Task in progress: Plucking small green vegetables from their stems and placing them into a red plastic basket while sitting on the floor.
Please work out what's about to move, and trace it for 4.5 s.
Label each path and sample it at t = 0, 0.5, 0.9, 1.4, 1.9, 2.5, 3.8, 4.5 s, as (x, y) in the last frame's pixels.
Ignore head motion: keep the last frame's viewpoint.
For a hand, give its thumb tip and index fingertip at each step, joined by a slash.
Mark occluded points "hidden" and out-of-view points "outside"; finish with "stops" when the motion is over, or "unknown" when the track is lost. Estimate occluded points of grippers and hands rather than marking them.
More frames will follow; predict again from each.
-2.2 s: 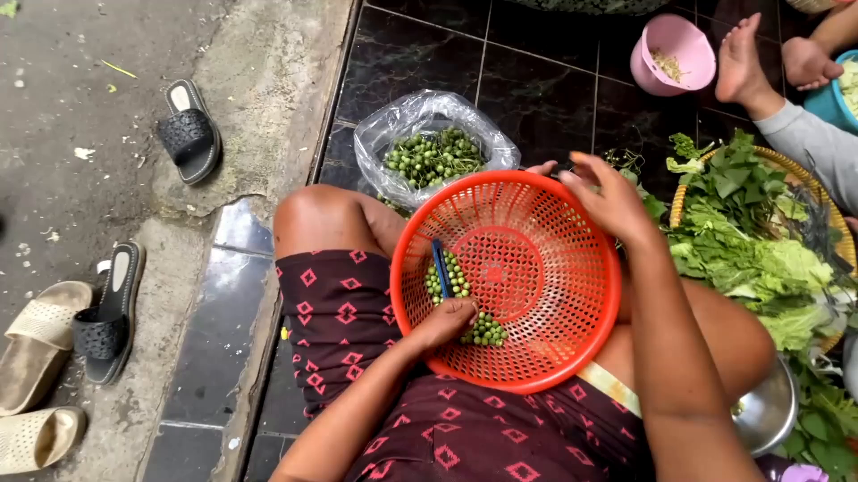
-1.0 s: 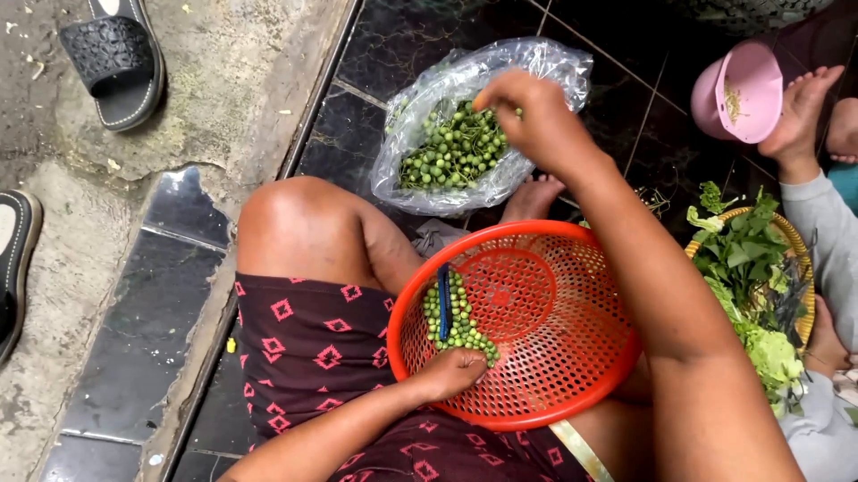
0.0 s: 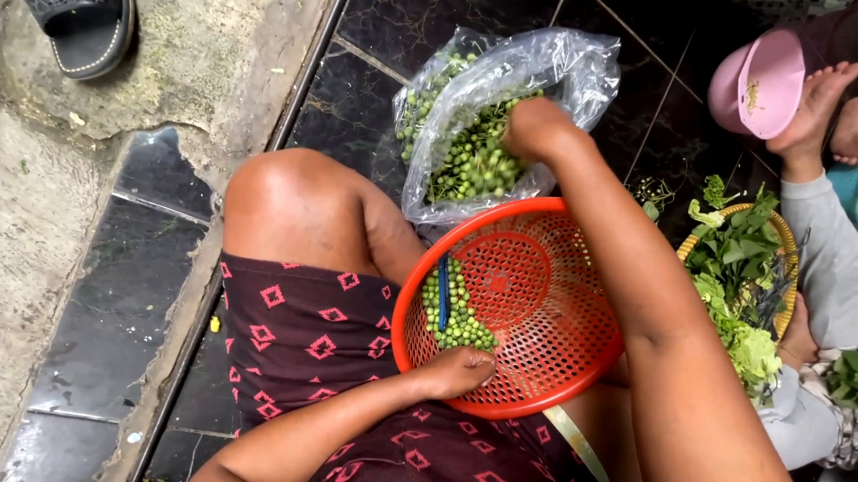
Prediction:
sprig of small green vegetables: hidden hidden hidden hidden hidden (459, 176) (558, 214) (520, 402)
right hand: (523, 137)/(522, 150) (523, 46)/(524, 63) (504, 119)/(496, 133) (477, 176)/(451, 176) (477, 154)/(462, 159) (464, 186)/(441, 170) (577, 222)/(572, 189) (529, 385)/(519, 384)

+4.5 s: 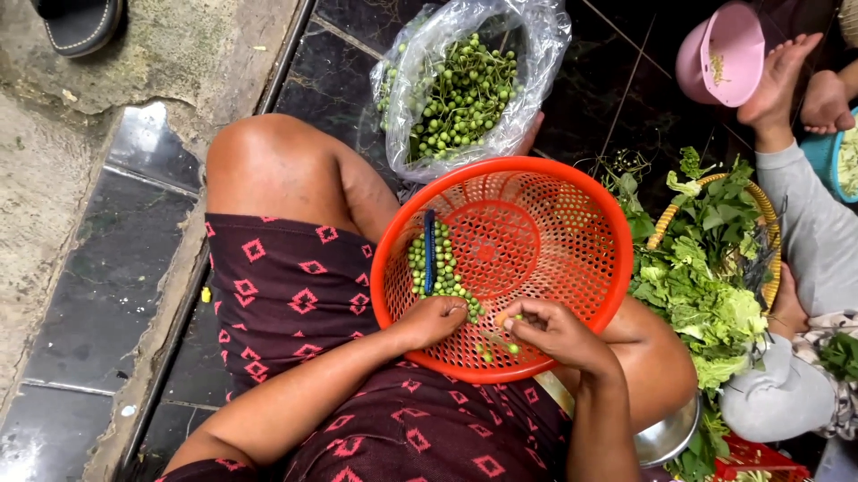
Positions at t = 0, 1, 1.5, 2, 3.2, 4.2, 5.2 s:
sprig of small green vegetables: (499, 340) (472, 307) (469, 313) (470, 332) (471, 334) (471, 326) (447, 306)
left hand: (462, 312)/(467, 326) (466, 309)/(470, 322) (467, 307)/(464, 332) (469, 320)/(456, 341) (472, 319)/(462, 340) (469, 308)/(461, 333) (455, 301)/(470, 310)
right hand: (506, 323)/(497, 324) (474, 299)/(470, 290) (483, 305)/(475, 302) (485, 331)/(492, 353) (494, 330)/(474, 339) (487, 338)/(485, 356) (456, 350)/(455, 363)

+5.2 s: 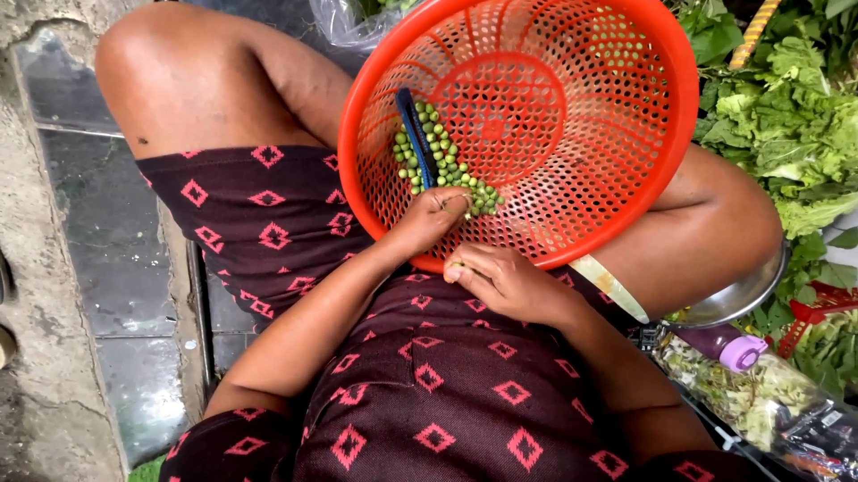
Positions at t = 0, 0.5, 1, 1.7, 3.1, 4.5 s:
red plastic basket: (517, 129) (517, 129) (517, 129) (517, 129) (498, 144) (490, 141)
sprig of small green vegetables: (452, 206) (462, 198) (463, 192) (454, 188) hidden hidden
left hand: (461, 199)/(480, 207) (460, 183)/(460, 205) (467, 186)/(470, 208) (455, 178)/(457, 203) (471, 211)/(469, 230) (472, 204)/(467, 224)
right hand: (452, 265)/(454, 278) (462, 235)/(448, 227) (446, 215)/(445, 217) (474, 221)/(476, 200) outside outside

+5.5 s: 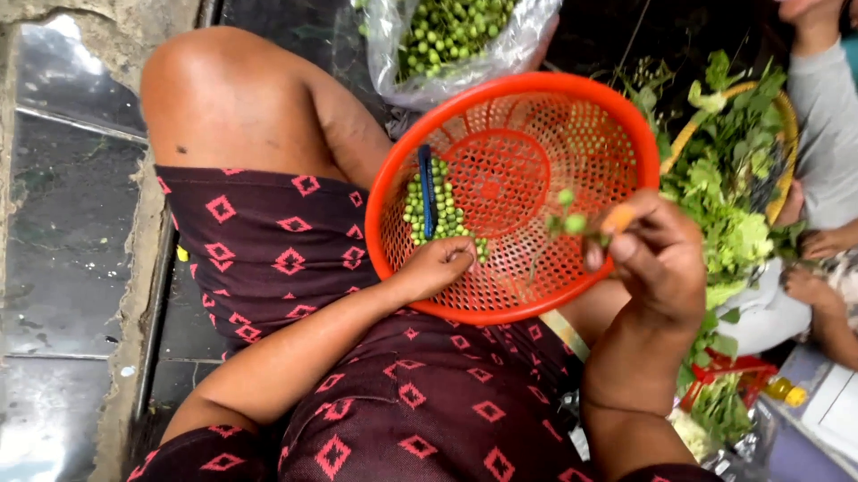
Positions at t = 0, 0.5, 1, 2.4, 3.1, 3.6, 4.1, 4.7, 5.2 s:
sprig of small green vegetables: (568, 222) (477, 251) (479, 250) (472, 259) (458, 250) (451, 249) (458, 248) (451, 246) (476, 253)
left hand: (471, 253)/(470, 270) (468, 245)/(473, 261) (470, 242)/(469, 262) (467, 243)/(466, 263) (465, 235)/(460, 252) (461, 230)/(468, 253) (461, 229)/(447, 254) (451, 228)/(446, 249) (469, 236)/(464, 257)
right hand: (616, 242)/(606, 236) (497, 255)/(493, 245) (498, 251)/(495, 236) (491, 249)/(494, 275) (506, 234)/(493, 253) (497, 268)/(490, 299) (475, 248)/(475, 273) (490, 277)/(482, 290) (487, 258)/(484, 250)

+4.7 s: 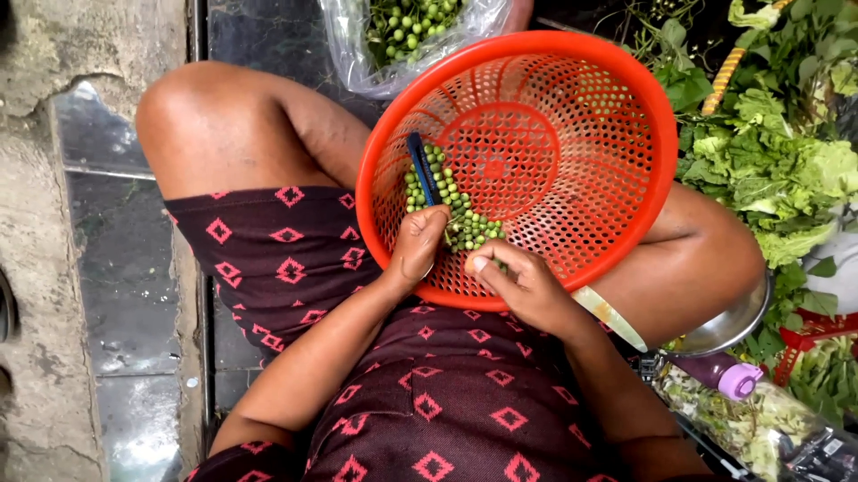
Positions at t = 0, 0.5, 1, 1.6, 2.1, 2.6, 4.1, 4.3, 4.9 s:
red plastic basket: (516, 170) (516, 170) (515, 188) (522, 172) (531, 162) (528, 161) (507, 184) (506, 185) (506, 199)
sprig of small green vegetables: (448, 233) (468, 238) hidden hidden hidden hidden hidden hidden hidden
left hand: (446, 215)/(442, 237) (463, 220)/(460, 243) (471, 220)/(457, 247) (467, 213)/(457, 227) (455, 203)/(456, 220) (455, 203)/(457, 219) (467, 222)/(472, 242) stops
right hand: (478, 261)/(472, 275) (473, 242)/(468, 234) outside (734, 319)/(709, 290) unknown

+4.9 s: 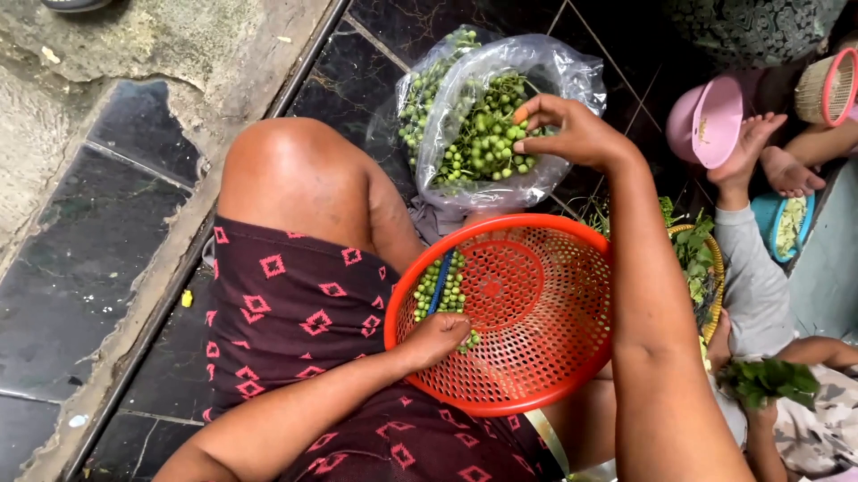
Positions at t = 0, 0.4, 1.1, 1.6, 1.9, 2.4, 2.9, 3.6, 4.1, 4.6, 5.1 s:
red plastic basket: (505, 313) (502, 314) (501, 309) (523, 307) stops
sprig of small green vegetables: (512, 137) (516, 118) (580, 102) (490, 335) (490, 360) (480, 331) (487, 329) (473, 335) (468, 345) (465, 347) (474, 353)
left hand: (466, 326)/(463, 343) (468, 323)/(453, 341) (467, 323)/(456, 344) (464, 323)/(463, 342) (466, 325)/(468, 343) (464, 324)/(470, 335) (477, 325)/(482, 335) (455, 319)/(452, 331) (445, 318)/(435, 327) (441, 315)/(429, 321) (439, 315)/(438, 326)
right hand: (518, 152)/(516, 122) (531, 118)/(532, 110) (588, 134)/(602, 106) (520, 323)/(518, 312) (500, 343)/(492, 337) (489, 317)/(489, 305) (485, 314)/(489, 306) (502, 332)/(498, 325) (508, 356)/(510, 359) (510, 364)/(523, 378) (549, 389)/(533, 384)

